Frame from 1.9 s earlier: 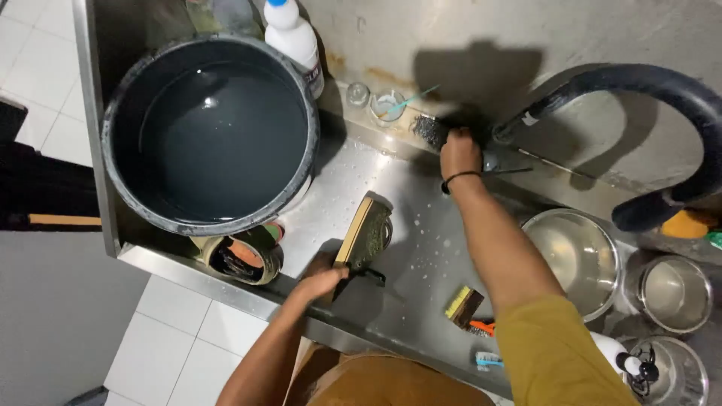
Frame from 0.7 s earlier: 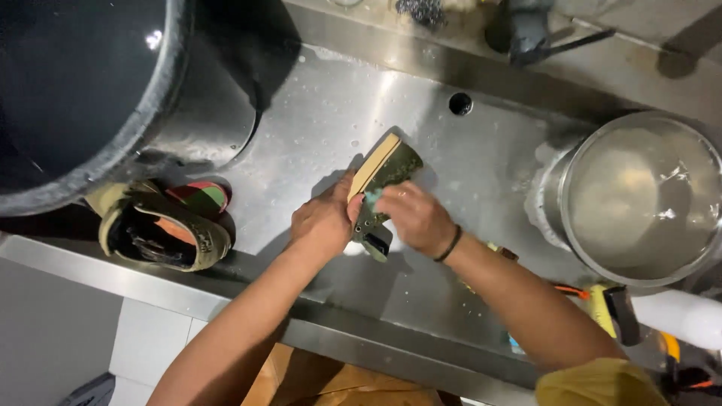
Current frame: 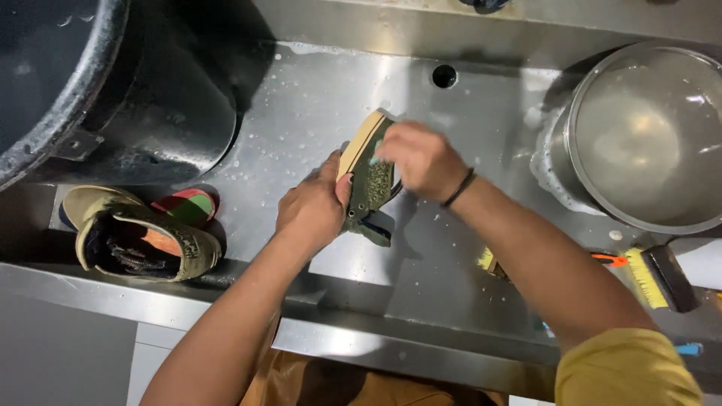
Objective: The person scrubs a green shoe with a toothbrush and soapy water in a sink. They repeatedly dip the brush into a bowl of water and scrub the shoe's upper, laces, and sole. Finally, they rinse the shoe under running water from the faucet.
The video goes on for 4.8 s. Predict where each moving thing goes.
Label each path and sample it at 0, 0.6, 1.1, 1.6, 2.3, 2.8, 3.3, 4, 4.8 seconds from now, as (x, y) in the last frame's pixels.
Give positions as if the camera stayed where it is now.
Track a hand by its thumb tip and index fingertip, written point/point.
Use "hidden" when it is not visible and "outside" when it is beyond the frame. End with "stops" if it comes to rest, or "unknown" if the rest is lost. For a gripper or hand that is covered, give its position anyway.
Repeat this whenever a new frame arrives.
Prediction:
dark green sneaker with tan sole: (367, 180) (371, 171) (369, 174) (367, 169) (345, 233) (399, 201) (417, 222) (414, 219) (420, 219)
small teal toothbrush: (379, 153) (368, 193) (386, 167) (402, 146) hidden hidden (419, 200) (423, 202) (428, 205)
left hand: (345, 175)/(336, 157) (346, 175)/(337, 156) (347, 173)/(338, 156) (343, 169)/(339, 157) (325, 241)/(318, 156) (351, 225)/(338, 217) (407, 230)/(404, 205) (401, 232)/(400, 226) (413, 233)/(416, 192)
right hand: (384, 151)/(382, 160) (369, 194)/(368, 201) (378, 165)/(368, 163) (408, 151)/(410, 144) (340, 178)/(329, 176) (616, 154)/(612, 134) (434, 197)/(429, 190) (416, 224)/(401, 215) (452, 199)/(433, 212)

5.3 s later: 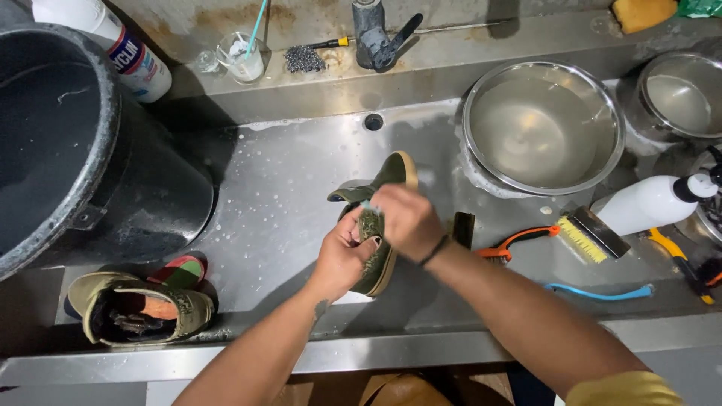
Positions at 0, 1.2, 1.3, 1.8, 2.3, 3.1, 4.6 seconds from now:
dark green sneaker with tan sole: (378, 228) (377, 221) (379, 218) (380, 223) (387, 208) (381, 218) (366, 215)
small teal toothbrush: (371, 206) hidden hidden (368, 210) (368, 211) (369, 212) (418, 175)
left hand: (371, 242)/(368, 210) (346, 215)/(354, 206) (354, 225)/(360, 204) (365, 252)/(374, 225) (367, 245)/(370, 203) (356, 224)/(367, 236) (353, 212)/(352, 196)
right hand: (384, 200)/(369, 206) (516, 142)/(504, 140) (469, 144)/(454, 133) (377, 203)/(364, 210) (356, 223)/(348, 231) (374, 200)/(369, 208) (430, 178)/(422, 170)

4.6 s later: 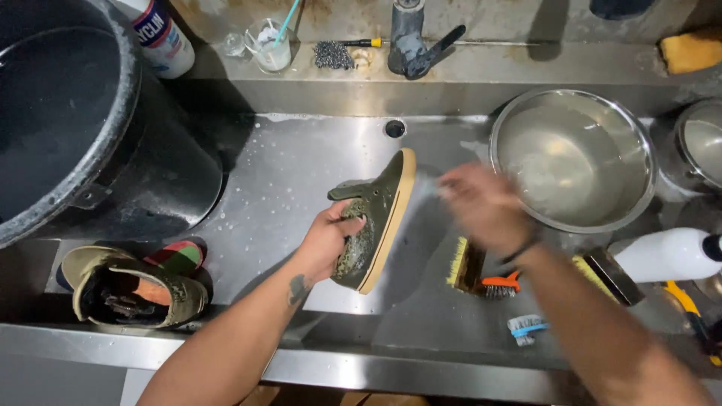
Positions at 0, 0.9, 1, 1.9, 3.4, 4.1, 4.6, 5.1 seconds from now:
dark green sneaker with tan sole: (376, 222) (372, 220) (368, 223) (366, 246) (366, 232) (368, 221) (367, 221) (369, 229)
small teal toothbrush: (434, 188) (386, 191) (374, 200) (374, 208) (375, 210) (358, 266) (370, 231) (381, 198)
left hand: (363, 218)/(363, 200) (366, 239)/(371, 202) (364, 243)/(365, 201) (369, 239)/(374, 219) (364, 212)/(366, 200) (359, 212)/(364, 198) stops
right hand: (446, 193)/(439, 184) (394, 197)/(386, 185) (381, 203)/(372, 198) (379, 208)/(373, 212) (377, 211)/(373, 212) (362, 269)/(360, 277) (368, 272)/(356, 270) (394, 194)/(380, 199)

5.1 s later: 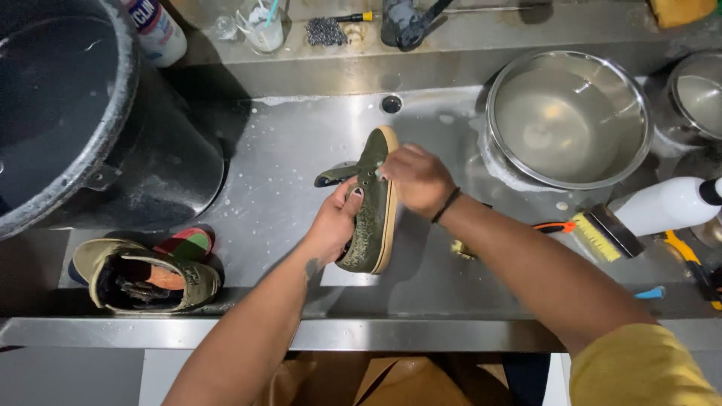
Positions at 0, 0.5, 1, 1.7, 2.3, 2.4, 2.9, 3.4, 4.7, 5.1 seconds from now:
dark green sneaker with tan sole: (372, 203) (368, 193) (364, 194) (356, 214) (360, 212) (362, 202) (355, 210) (354, 209) (370, 205) (362, 203)
small teal toothbrush: (381, 173) hidden hidden (382, 187) (371, 179) (369, 178) (358, 171) (349, 181) hidden hidden
left hand: (360, 189)/(366, 175) (350, 183)/(357, 168) (349, 184)/(356, 167) (351, 197)/(358, 182) (348, 204)/(361, 191) (349, 207)/(359, 198) (350, 211)/(355, 185) (349, 216)/(357, 178) (361, 207)/(357, 210) (348, 193)/(346, 213)
right hand: (394, 168)/(380, 174) (370, 241)/(365, 248) (360, 275)/(355, 271) (387, 204)/(378, 205) (472, 139)/(459, 142) (536, 119)/(528, 118) (365, 180)/(354, 175) (356, 185)/(346, 192) (533, 143)/(532, 141) (358, 218)/(351, 217)

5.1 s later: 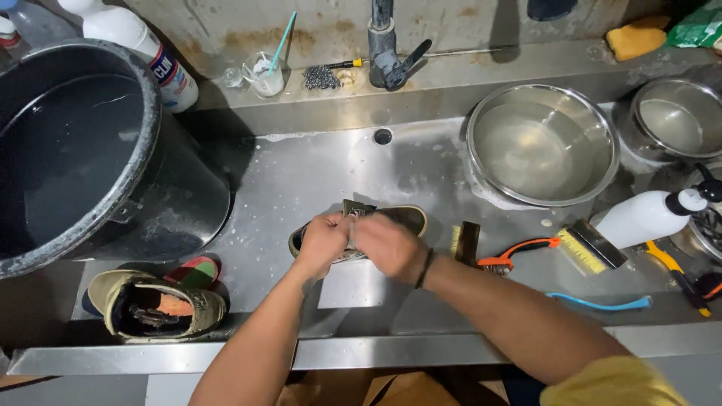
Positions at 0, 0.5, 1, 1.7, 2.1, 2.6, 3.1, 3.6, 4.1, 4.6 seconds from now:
dark green sneaker with tan sole: (361, 230) (362, 233) (361, 232) (349, 234) (349, 229) (349, 230) (348, 227) (344, 228) (344, 232) (349, 225)
small teal toothbrush: hidden (389, 221) hidden hidden (389, 206) (382, 222) (377, 226) hidden hidden hidden
left hand: (348, 221)/(346, 240) (350, 217)/(351, 233) (347, 216)/(347, 238) (356, 224)/(331, 223) (350, 220)/(325, 209) (348, 219)/(331, 214) (347, 219)/(328, 210) (352, 219)/(331, 211) stops
right hand: (357, 244)/(351, 243) (388, 211)/(387, 219) (381, 221)/(375, 222) (427, 187)/(420, 180) (392, 208)/(389, 206) (384, 225)/(388, 229) (379, 232)/(384, 235) (368, 202)/(368, 196) (378, 205)/(382, 204) (391, 184)/(393, 188)

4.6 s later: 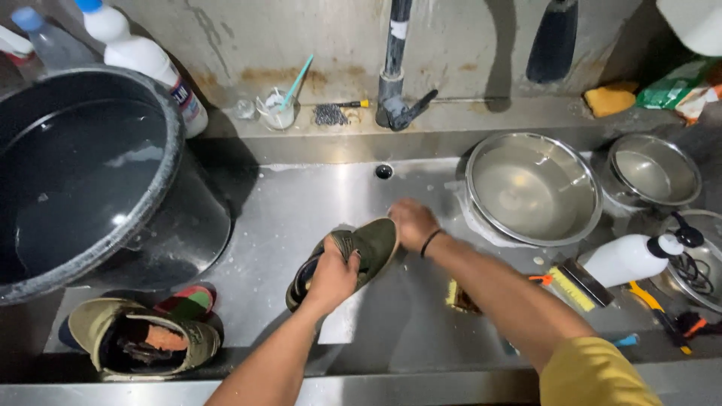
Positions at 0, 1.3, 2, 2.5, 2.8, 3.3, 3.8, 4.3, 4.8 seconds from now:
dark green sneaker with tan sole: (351, 257) (343, 268) (342, 266) (342, 263) (343, 261) (341, 254) (335, 252) stops
small teal toothbrush: hidden (379, 223) (374, 232) (372, 231) (378, 228) (486, 191) (367, 271) (335, 264) hidden
left hand: (355, 250)/(336, 243) (378, 289)/(359, 248) (366, 285)/(366, 257) (359, 282)/(360, 254) (368, 279)/(362, 238) (326, 251)/(345, 231) (323, 246)/(347, 236) (323, 246)/(342, 243) (324, 249)/(345, 242)
right hand: (389, 218)/(391, 221) (387, 224)/(378, 221) (373, 238)/(374, 235) (376, 234)/(376, 236) (383, 226)/(381, 230) (488, 193)/(479, 185) (369, 264)/(370, 272) (340, 270)/(342, 276) (346, 291)/(352, 292)

